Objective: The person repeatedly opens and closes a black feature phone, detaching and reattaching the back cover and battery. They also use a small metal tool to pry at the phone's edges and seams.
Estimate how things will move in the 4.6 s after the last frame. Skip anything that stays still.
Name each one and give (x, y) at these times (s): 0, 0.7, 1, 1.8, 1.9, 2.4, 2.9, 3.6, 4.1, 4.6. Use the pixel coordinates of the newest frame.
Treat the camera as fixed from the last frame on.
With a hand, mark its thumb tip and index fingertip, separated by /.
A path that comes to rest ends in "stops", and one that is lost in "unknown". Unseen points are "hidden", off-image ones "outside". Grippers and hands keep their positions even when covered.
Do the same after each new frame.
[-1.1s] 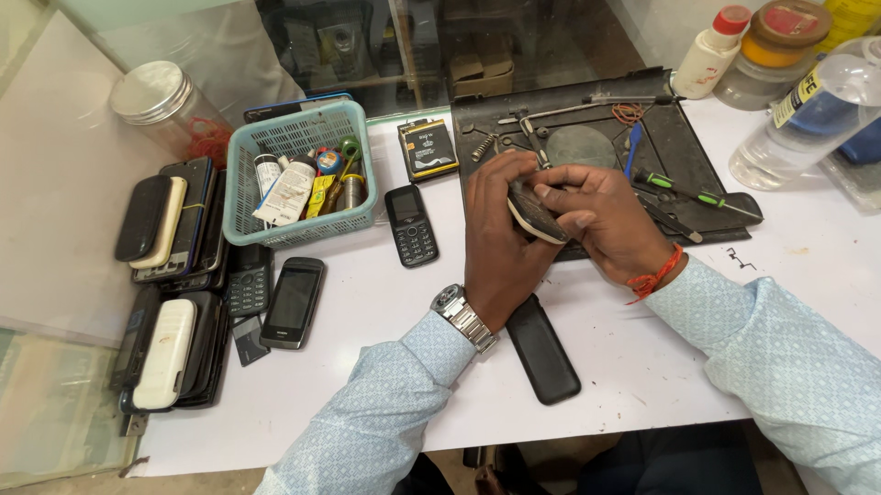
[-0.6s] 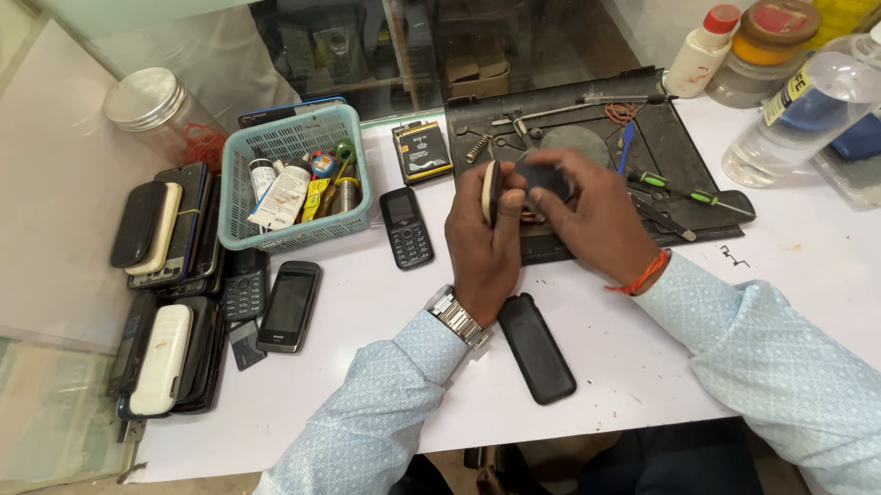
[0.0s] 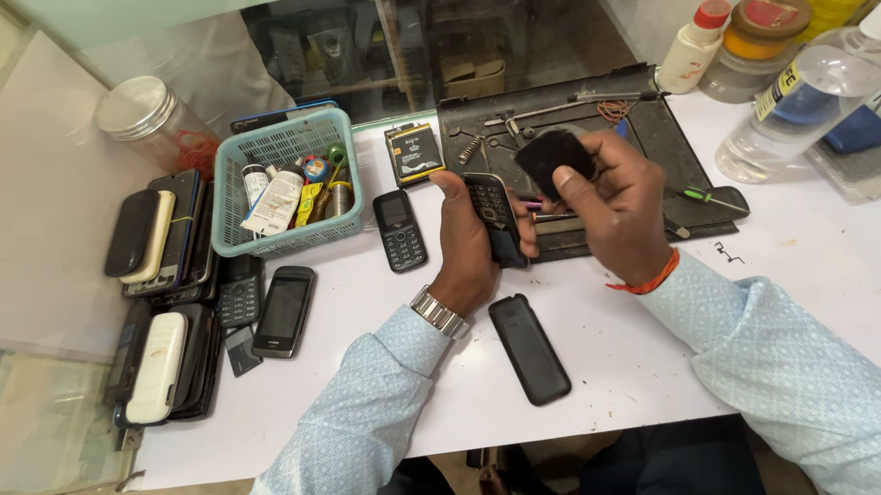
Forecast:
black feature phone with light rim: (496, 219) (508, 234) (510, 236) (515, 236) (515, 237) (519, 231) (516, 208) (518, 224) (520, 196) (526, 193)
thin black flat prying piece: (555, 161) (558, 202) (567, 220) (572, 216) (571, 216) (572, 219) (582, 186) (580, 201) (581, 160) (575, 164)
left hand: (438, 176)/(512, 210) (454, 182)/(528, 241) (458, 184)/(531, 240) (470, 187)/(540, 239) (470, 186)/(539, 240) (486, 194)/(544, 220) (571, 237)/(540, 207) (559, 277)/(541, 216) (571, 217)/(533, 181) (571, 215)/(526, 175)
right hand: (561, 170)/(559, 162) (547, 203)/(549, 200) (550, 210)/(551, 209) (551, 198)/(554, 200) (550, 200)/(552, 205) (541, 210)/(546, 206) (567, 173)/(571, 173) (566, 186)/(572, 181) (570, 159)/(576, 144) (564, 161)/(585, 125)

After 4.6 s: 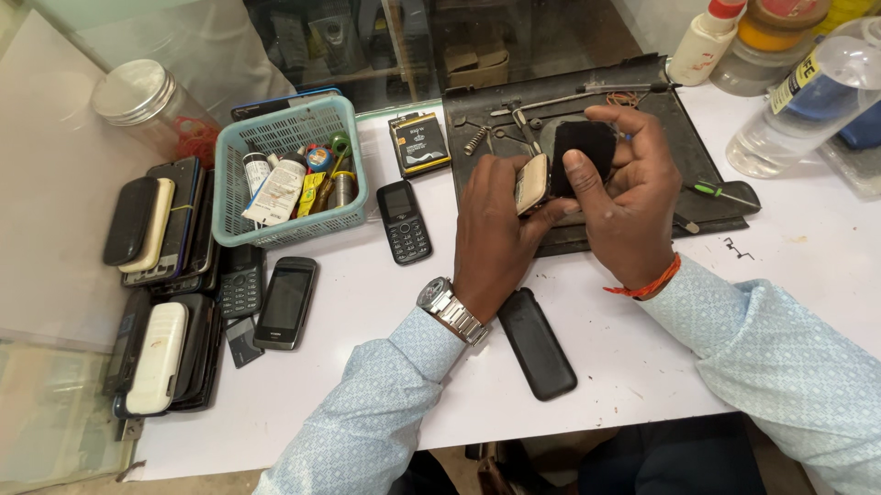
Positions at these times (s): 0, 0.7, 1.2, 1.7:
black feature phone with light rim: (531, 184) (531, 182) (522, 177) (503, 155)
thin black flat prying piece: (582, 155) (580, 152) (557, 182) (571, 150)
left hand: (577, 207)/(532, 167) (577, 209)/(528, 166) (521, 171)/(532, 203) (507, 159)/(502, 153)
right hand: (572, 152)/(594, 115) (573, 154)/(597, 122) (549, 180)/(549, 169) (558, 146)/(554, 129)

